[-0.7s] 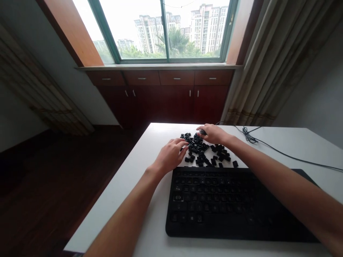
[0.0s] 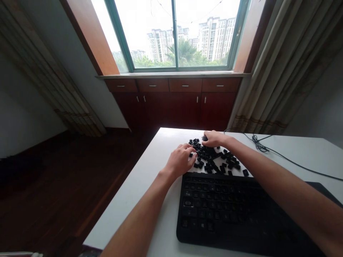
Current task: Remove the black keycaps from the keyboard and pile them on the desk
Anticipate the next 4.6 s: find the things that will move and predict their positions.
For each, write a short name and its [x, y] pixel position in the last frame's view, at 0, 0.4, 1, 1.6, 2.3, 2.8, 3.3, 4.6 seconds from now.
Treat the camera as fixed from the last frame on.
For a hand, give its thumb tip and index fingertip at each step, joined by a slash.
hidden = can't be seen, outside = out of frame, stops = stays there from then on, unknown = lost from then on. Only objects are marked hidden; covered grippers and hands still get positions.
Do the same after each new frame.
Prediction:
black screwdriver with metal end: [205, 138] [205, 138] [204, 139] [204, 138] [214, 145] [218, 145] [253, 163] [248, 173]
black keycap: hidden hidden hidden hidden [204, 141] [202, 146] [215, 157] [229, 167]
left hand: [197, 154]/[197, 153] [197, 154]/[197, 154] [196, 154]/[197, 153] [197, 154]/[197, 154] [206, 147]/[203, 140] [206, 150]/[206, 142] [220, 163]/[218, 154] [225, 168]/[224, 161]

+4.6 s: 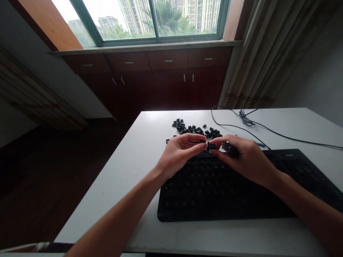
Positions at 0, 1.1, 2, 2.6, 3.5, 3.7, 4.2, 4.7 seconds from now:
black screwdriver with metal end: [230, 149] [225, 161] [234, 141] [223, 187] [226, 191] [237, 169] [205, 178] [248, 156]
black keycap: [211, 146] [208, 157] [222, 139] [204, 181] [205, 182] hidden hidden hidden
left hand: [206, 146]/[206, 140] [196, 134]/[196, 128] [194, 132]/[194, 127] [197, 135]/[199, 131] [198, 135]/[200, 131] [197, 134]/[198, 130] [187, 129]/[191, 126] [194, 147]/[200, 140]
right hand: [216, 153]/[211, 145] [215, 164]/[206, 156] [225, 145]/[221, 138] [220, 187]/[208, 188] [219, 190]/[207, 190] [213, 177]/[228, 183] [186, 170]/[212, 196] [220, 147]/[236, 170]

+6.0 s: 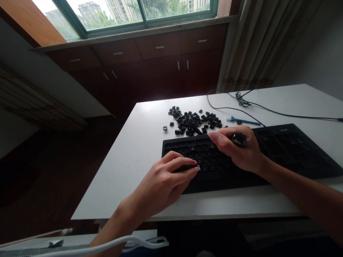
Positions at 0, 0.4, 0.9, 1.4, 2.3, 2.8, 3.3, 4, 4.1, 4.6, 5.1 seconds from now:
black screwdriver with metal end: [238, 139] [236, 140] [235, 140] [237, 140] [197, 158] [217, 145] [208, 162] [221, 140] [221, 137] [232, 120] [218, 123]
left hand: [191, 177]/[203, 173] [190, 178]/[203, 174] [190, 177]/[203, 173] [190, 176]/[203, 174] [164, 171]/[169, 155] [164, 171]/[169, 156] [167, 131]/[168, 122] [173, 134]/[178, 129] [173, 133]/[177, 129] [174, 134]/[178, 131] [166, 136]/[167, 125]
right hand: [210, 134]/[232, 153] [208, 137]/[228, 154] [208, 137]/[232, 152] [209, 137]/[233, 151] [174, 149]/[202, 176] [181, 137]/[210, 168] [195, 170]/[205, 163] [206, 139]/[206, 135] [208, 136]/[207, 129] [222, 120]/[219, 115] [211, 128]/[211, 125]

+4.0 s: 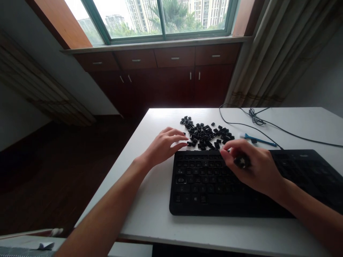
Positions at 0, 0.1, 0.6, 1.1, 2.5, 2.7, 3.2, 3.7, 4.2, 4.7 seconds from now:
black screwdriver with metal end: [242, 161] [241, 158] [249, 139] [233, 139] [236, 140] [236, 141] [237, 141] [237, 141] [245, 149] [253, 162]
left hand: [186, 145]/[191, 140] [186, 145]/[190, 140] [186, 146]/[191, 143] [179, 146]/[180, 135] [180, 143]/[180, 140] [180, 143]/[180, 139] [180, 144]/[180, 139] [180, 141]/[181, 136] [197, 182]/[199, 162] [214, 191]/[208, 170]
right hand: [224, 157]/[225, 153] [226, 154]/[226, 147] [238, 138]/[236, 132] [225, 144]/[225, 141] [228, 143]/[229, 143] [228, 143]/[228, 142] [228, 143]/[229, 143] [228, 142]/[229, 142] [237, 149]/[233, 144] [243, 159]/[236, 152]

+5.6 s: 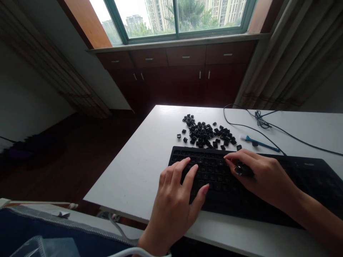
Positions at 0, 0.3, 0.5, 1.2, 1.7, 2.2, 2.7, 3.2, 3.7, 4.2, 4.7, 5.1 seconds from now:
black screwdriver with metal end: [243, 170] [242, 170] [241, 169] [239, 172] [239, 171] [238, 181] [237, 183] [230, 179] [230, 181] [233, 182] [271, 168] [211, 157]
black keycap: [179, 136] [179, 136] [179, 136] [179, 136] [179, 136] [179, 136] [209, 161] [210, 166] [207, 168] [207, 164] hidden hidden
left hand: [200, 186]/[199, 166] [201, 186]/[199, 167] [201, 186]/[199, 165] [207, 190]/[203, 166] [201, 171]/[201, 153] [180, 139]/[182, 138] [207, 164]/[210, 159] [209, 169]/[213, 166] [205, 170]/[211, 170] [204, 165]/[210, 166] [199, 146]/[203, 146] [187, 134]/[189, 135]
right hand: [234, 166]/[226, 159] [232, 166]/[225, 160] [232, 166]/[225, 160] [233, 168]/[224, 162] [232, 168]/[225, 163] [232, 177]/[218, 165] [229, 176]/[217, 165] [220, 172]/[210, 163] [219, 174]/[209, 168] [225, 175]/[211, 171] [228, 157]/[246, 179] [196, 145]/[215, 173]

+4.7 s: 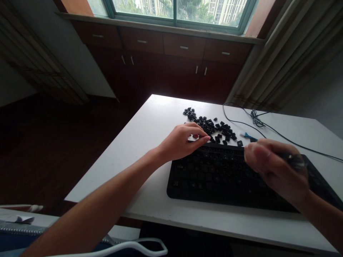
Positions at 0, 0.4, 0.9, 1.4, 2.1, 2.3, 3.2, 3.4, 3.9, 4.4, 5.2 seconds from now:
black screwdriver with metal end: [292, 160] [233, 149] [238, 161] [239, 172] [234, 167] [238, 161] [255, 198] [246, 199] [237, 187] [240, 189] [256, 164]
black keycap: [187, 133] [187, 133] [187, 133] [187, 133] [187, 130] [187, 130] [193, 132] [193, 132] [193, 132] [193, 132] [234, 145]
left hand: [208, 139]/[210, 140] [194, 127]/[194, 128] [182, 121]/[184, 120] [193, 135]/[188, 130] [192, 132]/[188, 131] [192, 133]/[188, 131] [207, 192]/[212, 171] [206, 191]/[211, 171] [205, 194]/[209, 173] [190, 134]/[189, 128] [231, 150]/[235, 144]
right hand: [246, 149]/[261, 170] [218, 136]/[234, 165] [221, 159]/[219, 159] [227, 164]/[219, 159] [226, 162]/[217, 155] [230, 157]/[221, 144] [243, 184]/[239, 172] [236, 183]/[231, 170] [229, 176]/[226, 165] [232, 177]/[229, 166] [243, 157]/[237, 155]

